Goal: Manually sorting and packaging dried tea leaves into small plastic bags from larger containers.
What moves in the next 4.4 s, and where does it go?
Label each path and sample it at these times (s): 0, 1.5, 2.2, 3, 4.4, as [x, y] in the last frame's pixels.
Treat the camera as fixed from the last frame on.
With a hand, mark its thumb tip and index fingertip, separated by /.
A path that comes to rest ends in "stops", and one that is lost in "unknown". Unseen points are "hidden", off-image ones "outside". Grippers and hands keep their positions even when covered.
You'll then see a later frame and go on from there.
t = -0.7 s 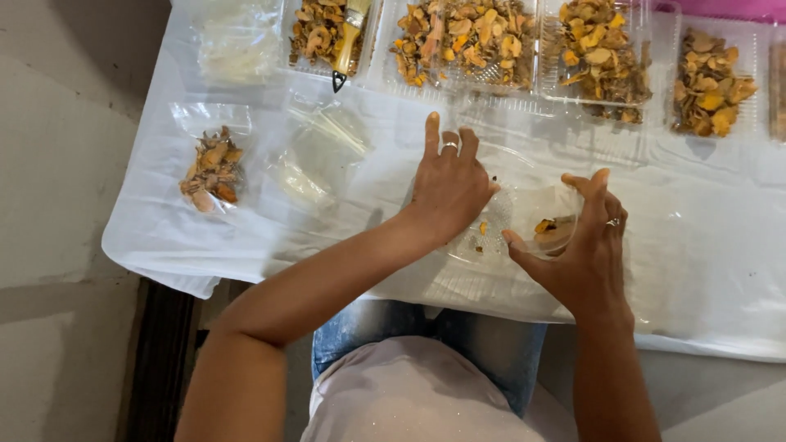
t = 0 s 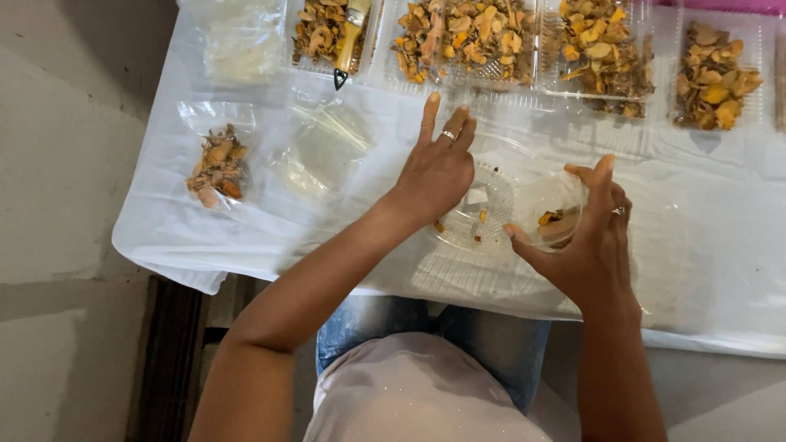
small clear zip bag of dried leaves: [553, 216] [557, 224] [542, 228] stops
left hand: [456, 160]/[452, 172] [475, 193]/[480, 177] [417, 223]/[425, 223] [416, 226]/[433, 228] [449, 272]/[464, 273]
right hand: [510, 228]/[612, 165] [512, 247]/[614, 166] [502, 253]/[583, 162] [502, 252]/[585, 165] [502, 252]/[590, 161]

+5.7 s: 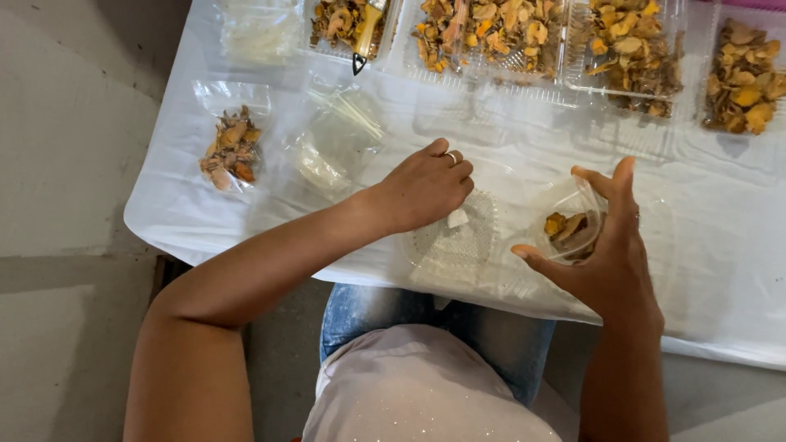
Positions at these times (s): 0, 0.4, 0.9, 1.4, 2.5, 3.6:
small clear zip bag of dried leaves: [567, 225] [567, 226] [585, 227] [586, 261] [552, 291] [134, 170]
left hand: [447, 182]/[449, 191] [449, 176]/[479, 179] [582, 311]/[590, 228] [555, 281]/[569, 277] [565, 257]/[553, 262] [97, 107]/[87, 88]
right hand: [520, 255]/[630, 165] [518, 254]/[636, 167] [582, 228]/[670, 203] [608, 284]/[607, 208] [600, 254]/[599, 243] [524, 270]/[530, 241]

